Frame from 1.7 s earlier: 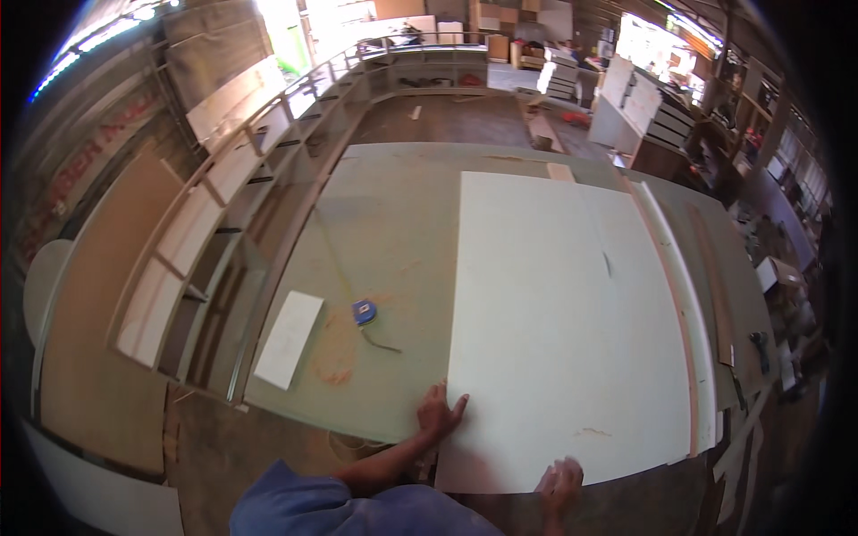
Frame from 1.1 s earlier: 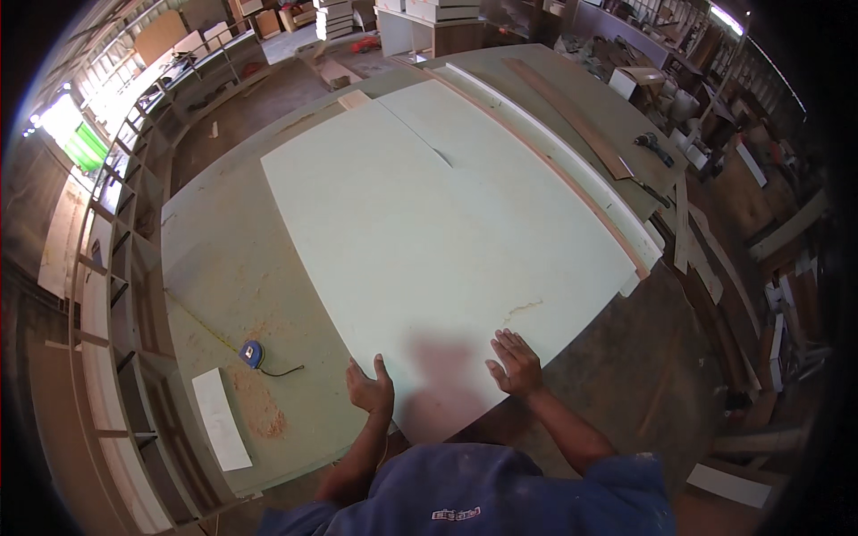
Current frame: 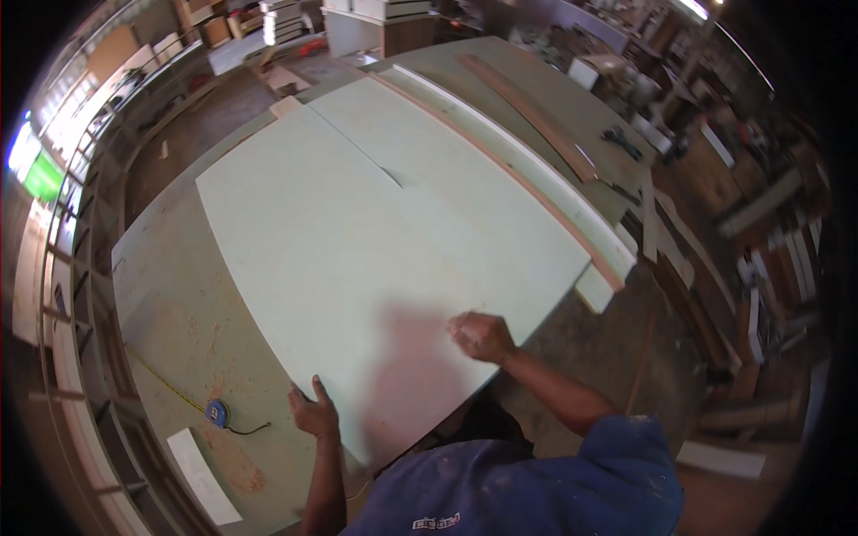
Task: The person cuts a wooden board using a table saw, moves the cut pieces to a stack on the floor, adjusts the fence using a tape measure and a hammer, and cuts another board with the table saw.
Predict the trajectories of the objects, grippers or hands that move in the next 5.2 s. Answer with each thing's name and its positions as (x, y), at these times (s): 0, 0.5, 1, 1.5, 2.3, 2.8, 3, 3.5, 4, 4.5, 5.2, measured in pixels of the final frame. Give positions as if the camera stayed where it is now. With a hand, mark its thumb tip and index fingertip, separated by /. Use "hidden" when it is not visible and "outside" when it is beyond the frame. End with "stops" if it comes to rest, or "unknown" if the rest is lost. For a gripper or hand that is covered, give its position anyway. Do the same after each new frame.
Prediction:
large white board: (382, 255) (385, 236) stops
long thin wooden strip: (503, 161) (503, 161) (471, 134) (476, 135) (485, 141) (452, 135) (448, 133) (432, 110) stops
left hand: (315, 380)/(293, 384) (415, 315)/(385, 314) (412, 302)/(383, 305) (425, 295)/(407, 290) (537, 212)/(524, 206) (529, 213)/(521, 207) (535, 213)/(524, 207) (537, 273)/(543, 267) unknown
right hand: (456, 330)/(456, 325) (467, 125)/(468, 126) (473, 151)/(474, 148) (545, 210)/(545, 207) (566, 235)/(563, 236) (546, 212)/(543, 208) (548, 213)/(545, 209) (539, 211)/(534, 209) (399, 456)/(390, 454) outside outside

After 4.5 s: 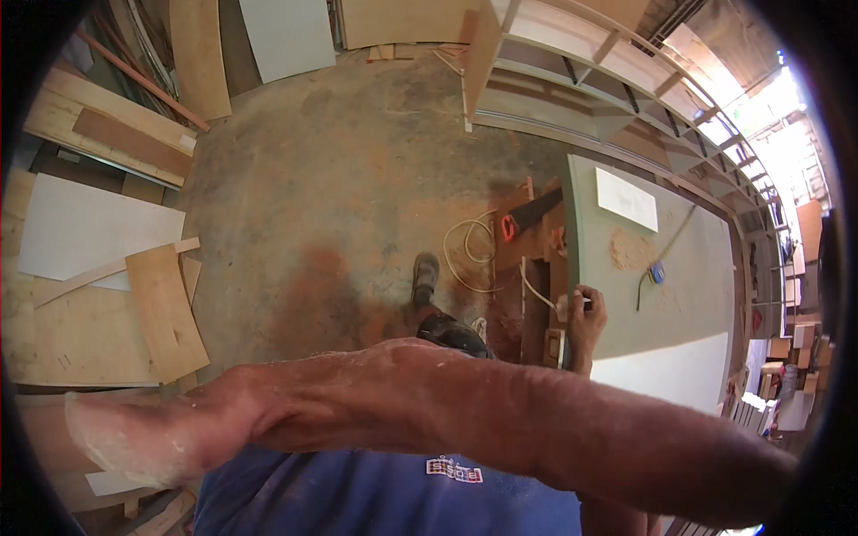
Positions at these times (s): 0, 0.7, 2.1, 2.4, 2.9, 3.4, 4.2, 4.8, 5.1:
left hand: outside outside (612, 116)/(602, 114) (651, 137)/(645, 132) (693, 178)/(689, 174) (715, 217)/(711, 212) (729, 328)/(727, 329) (723, 422)/(722, 426) (706, 456)/(705, 460)
right hand: (579, 293)/(580, 289) (539, 87)/(540, 86) (708, 162)/(708, 164) (724, 196)/(724, 198) (739, 267)/(737, 269) (751, 278)/(750, 279) (737, 326)/(735, 328) (716, 425)/(712, 433) (699, 440)/(695, 450)

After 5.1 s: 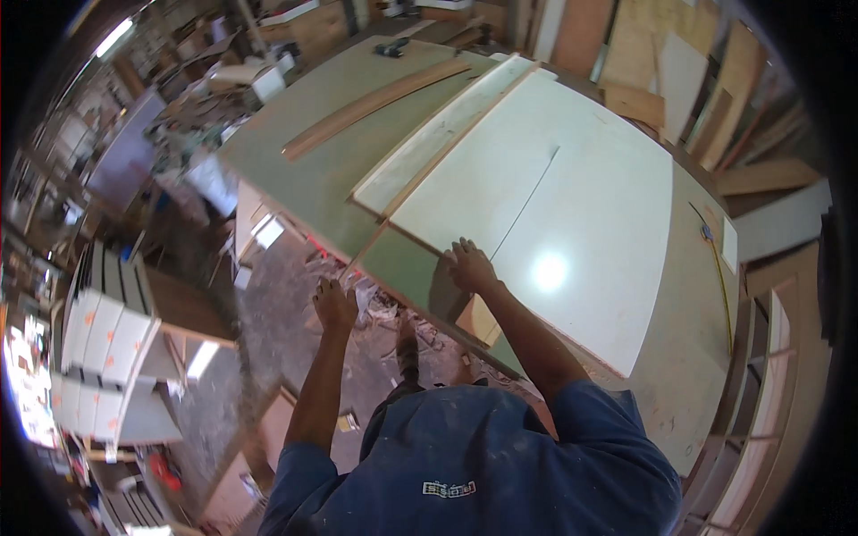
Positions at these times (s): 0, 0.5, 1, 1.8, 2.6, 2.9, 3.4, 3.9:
long thin wooden strip: (429, 165) (448, 157) (445, 162) (451, 154) (456, 148) (458, 148) (459, 145) (471, 138)
left hand: (351, 290)/(337, 287) (356, 280)/(353, 283) (357, 279)/(354, 281) (366, 262)/(363, 267) (383, 238)/(378, 242) (372, 259)/(369, 260) (376, 249)/(372, 248) (393, 237)/(382, 234)

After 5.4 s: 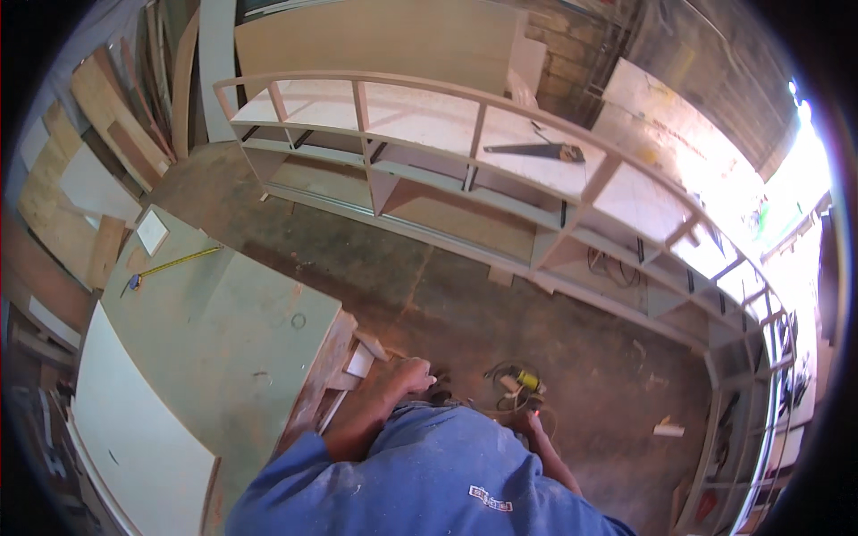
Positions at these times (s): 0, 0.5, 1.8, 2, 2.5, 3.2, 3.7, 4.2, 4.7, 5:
left hand: (437, 378)/(425, 375) (440, 259)/(430, 263) (232, 166)/(235, 177) (221, 175)/(224, 185) (176, 179)/(182, 185) (125, 219)/(130, 224) (120, 258)/(127, 259) (107, 289)/(113, 287) (92, 320)/(97, 320) (96, 331)/(102, 335)
right hand: (509, 424)/(513, 422) (526, 344)/(528, 349) (305, 165)/(309, 167) (287, 163)/(291, 164) (217, 164)/(220, 164) (171, 172)/(174, 170) (125, 246)/(126, 243) (109, 288)/(110, 287) (92, 350)/(94, 353) (81, 386)/(81, 395)

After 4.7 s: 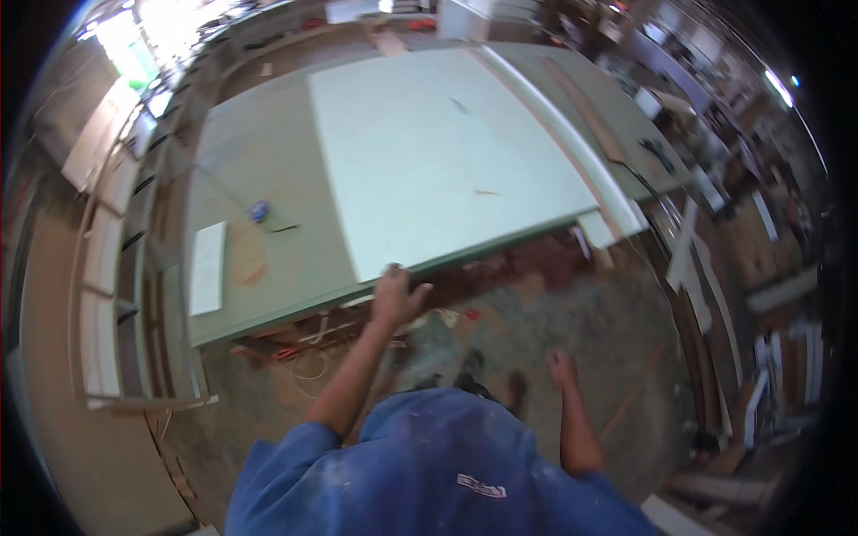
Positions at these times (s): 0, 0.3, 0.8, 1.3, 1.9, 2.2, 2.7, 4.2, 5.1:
large white board: (442, 147) (442, 147) (455, 151) (450, 152) (443, 146) (447, 142) (441, 133) (429, 118) (424, 113)
left hand: (431, 286)/(412, 274) (443, 278)/(414, 243) (468, 261)/(441, 219) (470, 256)/(441, 218) (462, 235)/(434, 202) (457, 230)/(431, 195) (450, 212)/(424, 180) (435, 179)/(411, 150) (428, 160)/(405, 134)
right hand: (550, 357)/(554, 357) (571, 250)/(574, 233) (578, 230)/(575, 203) (582, 230)/(578, 204) (574, 214)/(570, 188) (570, 208)/(566, 181) (562, 194)/(558, 169) (545, 166)/(540, 144) (535, 151)/(530, 130)

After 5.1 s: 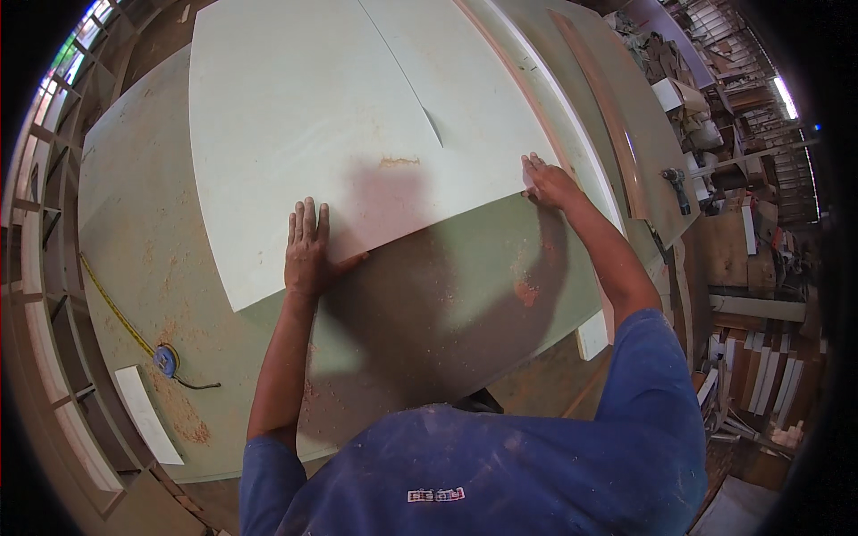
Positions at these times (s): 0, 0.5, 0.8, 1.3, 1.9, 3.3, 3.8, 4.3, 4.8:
large white board: (355, 107) (347, 101) (345, 100) (337, 101) (339, 96) (343, 73) (313, 63) (276, 69) (269, 55)
narrow white board piece: hidden hidden hidden hidden hidden hidden (435, 36) outside outside
left hand: (363, 255)/(321, 204) (353, 233)/(314, 184) (350, 225)/(310, 176) unknown
right hand: (527, 194)/(525, 155) (520, 177)/(518, 140) (517, 170)/(513, 134) (511, 160)/(509, 123) (507, 152)/(504, 117) (496, 143)/(494, 109) (484, 130)/(484, 97) (476, 81)/(475, 56) (473, 64)/(471, 72)

